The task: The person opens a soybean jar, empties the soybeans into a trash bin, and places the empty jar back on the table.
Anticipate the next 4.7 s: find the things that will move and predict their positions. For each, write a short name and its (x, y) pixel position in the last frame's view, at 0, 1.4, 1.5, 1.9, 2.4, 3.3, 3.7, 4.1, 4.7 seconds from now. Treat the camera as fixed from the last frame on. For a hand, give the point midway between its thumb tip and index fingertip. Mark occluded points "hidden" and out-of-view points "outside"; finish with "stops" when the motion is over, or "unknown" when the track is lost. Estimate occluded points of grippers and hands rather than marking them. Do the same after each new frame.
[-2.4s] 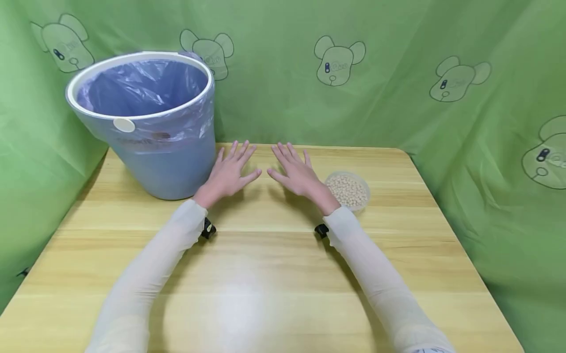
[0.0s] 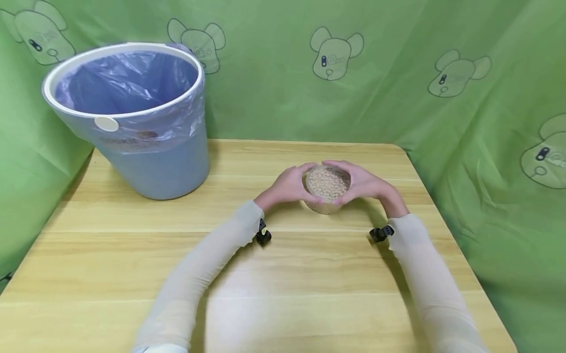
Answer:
clear round plastic jar: (325, 189) (272, 138) (271, 135) (265, 129) (266, 134) (258, 138) (255, 138) (258, 136) (260, 132)
translucent round jar lid: (326, 182) (274, 129) (273, 126) (267, 120) (268, 127) (260, 129) (256, 131) (259, 129) (260, 124)
dried yellow soybeans: (326, 185) (272, 133) (271, 130) (265, 124) (267, 130) (258, 133) (255, 132) (258, 130) (260, 126)
left hand: (334, 183) (282, 128) (279, 125) (273, 119) (273, 127) (272, 129) (270, 128) (272, 127) (272, 121)
right hand: (342, 182) (291, 131) (292, 126) (290, 122) (287, 131) (280, 138) (274, 137) (276, 136) (277, 133)

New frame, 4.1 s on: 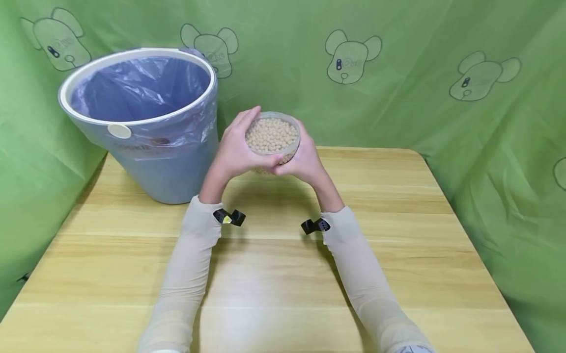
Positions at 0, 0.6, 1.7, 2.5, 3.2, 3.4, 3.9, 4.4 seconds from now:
clear round plastic jar: (272, 144) (274, 139) (272, 139) (272, 148) (269, 153) (269, 153) (275, 141) (284, 138)
translucent round jar lid: (272, 135) (273, 130) (271, 131) (271, 141) (268, 144) (269, 144) (275, 131) (256, 117)
dried yellow soybeans: (272, 138) (274, 133) (272, 134) (271, 143) (268, 148) (268, 149) (275, 137) (284, 136)
left hand: (285, 132) (284, 126) (289, 127) (290, 137) (283, 141) (284, 141) (287, 125) (267, 113)
right hand: (289, 141) (290, 138) (289, 139) (287, 146) (287, 148) (287, 147) (293, 139) (299, 135)

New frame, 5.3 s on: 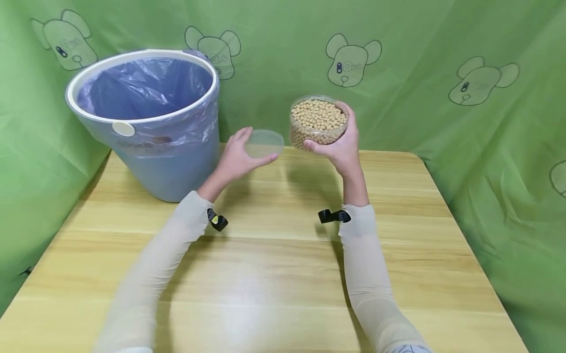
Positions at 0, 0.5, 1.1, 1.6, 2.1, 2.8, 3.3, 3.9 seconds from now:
clear round plastic jar: (317, 124) (305, 128) (299, 130) (299, 129) (300, 129) (315, 125) (318, 126) (312, 126)
translucent round jar lid: (264, 144) (264, 173) (266, 181) stops
dried yellow soybeans: (317, 121) (305, 125) (299, 127) (299, 126) (300, 126) (315, 122) (318, 123) (312, 122)
left hand: (277, 142) (279, 166) (281, 176) (283, 177) (285, 166) (265, 102) (213, 95) (214, 101)
right hand: (334, 123) (323, 126) (317, 128) (318, 128) (320, 127) (332, 124) (335, 124) (330, 123)

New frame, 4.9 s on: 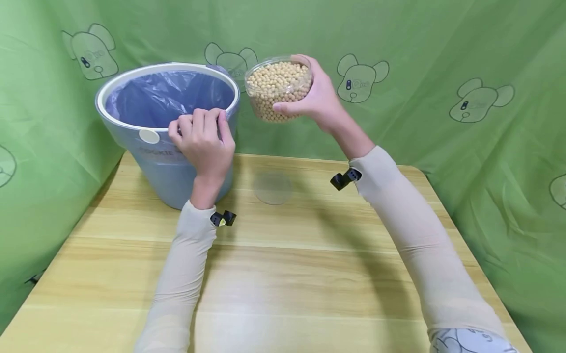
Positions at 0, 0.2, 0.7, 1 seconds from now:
clear round plastic jar: (279, 89) (269, 83) (258, 75) (256, 70)
dried yellow soybeans: (279, 88) (269, 82) (258, 74) (256, 69)
right hand: (297, 84) (288, 76) (277, 68) (274, 65)

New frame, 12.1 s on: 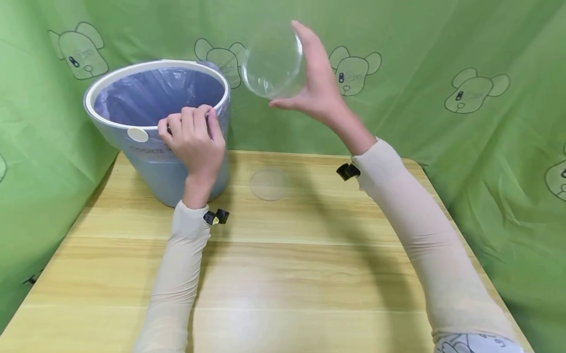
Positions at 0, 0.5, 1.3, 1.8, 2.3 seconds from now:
clear round plastic jar: (272, 62) (313, 115) (317, 168) (313, 174) (312, 175)
right hand: (295, 69) (331, 116) (336, 162) (333, 170) (331, 175)

